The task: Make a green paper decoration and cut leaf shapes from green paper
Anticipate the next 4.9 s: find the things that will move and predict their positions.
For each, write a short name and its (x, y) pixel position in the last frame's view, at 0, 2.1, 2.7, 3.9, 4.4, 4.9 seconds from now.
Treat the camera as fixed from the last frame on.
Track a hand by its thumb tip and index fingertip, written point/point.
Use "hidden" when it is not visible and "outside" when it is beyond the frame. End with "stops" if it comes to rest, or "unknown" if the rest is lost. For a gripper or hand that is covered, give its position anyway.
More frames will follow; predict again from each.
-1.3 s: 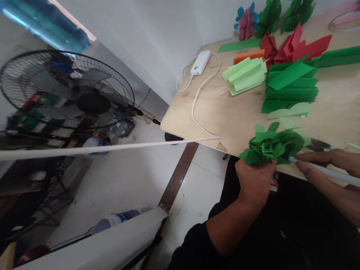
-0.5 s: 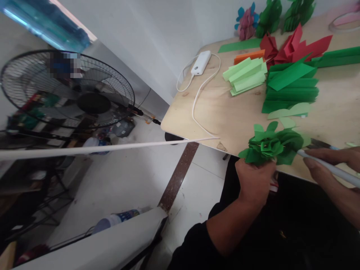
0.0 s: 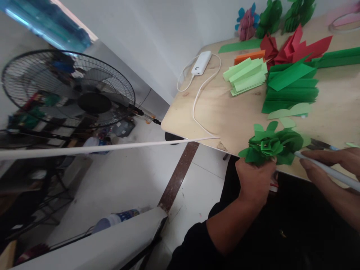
green layered paper decoration: (272, 146) (272, 148) (284, 154) (289, 152) (287, 154) (286, 154)
white pen: (332, 172) (348, 155) (355, 184) outside (357, 171) (353, 171)
left hand: (281, 154)/(274, 151) (282, 158)/(272, 150) (307, 166)/(287, 152) (290, 166)/(265, 149) (277, 156)/(258, 147) (275, 156)/(259, 144)
right hand: (306, 161)/(304, 163) (344, 157)/(325, 144) (311, 164)/(316, 150) (316, 155)/(324, 146) (316, 155)/(317, 148) (312, 156)/(317, 148)

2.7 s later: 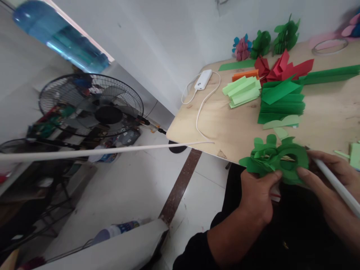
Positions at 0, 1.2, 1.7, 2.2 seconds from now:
white pen: (339, 187) (339, 174) (336, 174) (334, 174)
left hand: (292, 169)/(277, 158) (278, 170)/(259, 155) (267, 162)/(253, 154) (267, 162)/(254, 151)
right hand: (299, 169)/(305, 156) (301, 160)/(309, 152) stops

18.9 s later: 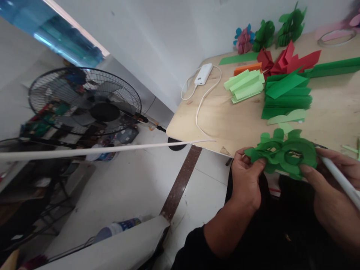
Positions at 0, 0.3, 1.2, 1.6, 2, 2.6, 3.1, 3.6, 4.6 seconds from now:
green layered paper decoration: (282, 154) (283, 154) (285, 158) (288, 160) (286, 156) (285, 152) (284, 154) (290, 157) (288, 155)
white pen: hidden (341, 178) (347, 156) (335, 170) (332, 170) (330, 171) (332, 171) (346, 174) (339, 183)
left hand: (268, 158)/(253, 150) (271, 159)/(257, 150) (274, 157)/(260, 146) (277, 155)/(263, 143) (274, 148)/(257, 136) (270, 146)/(256, 130) (271, 147)/(257, 133) (277, 148)/(260, 138) (273, 149)/(259, 139)

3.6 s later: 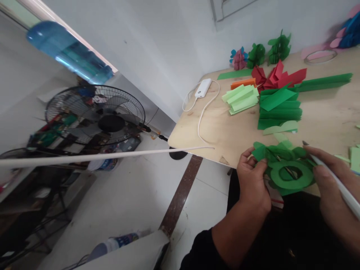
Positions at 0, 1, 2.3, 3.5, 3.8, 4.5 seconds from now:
white pen: (336, 182) (324, 191) (301, 186) (314, 198) (310, 192) (310, 213)
right hand: (316, 165)/(304, 150) (326, 201)/(307, 166) (293, 172)/(287, 158) (291, 173)/(291, 163) (315, 199)/(284, 173) (283, 187)/(275, 173)

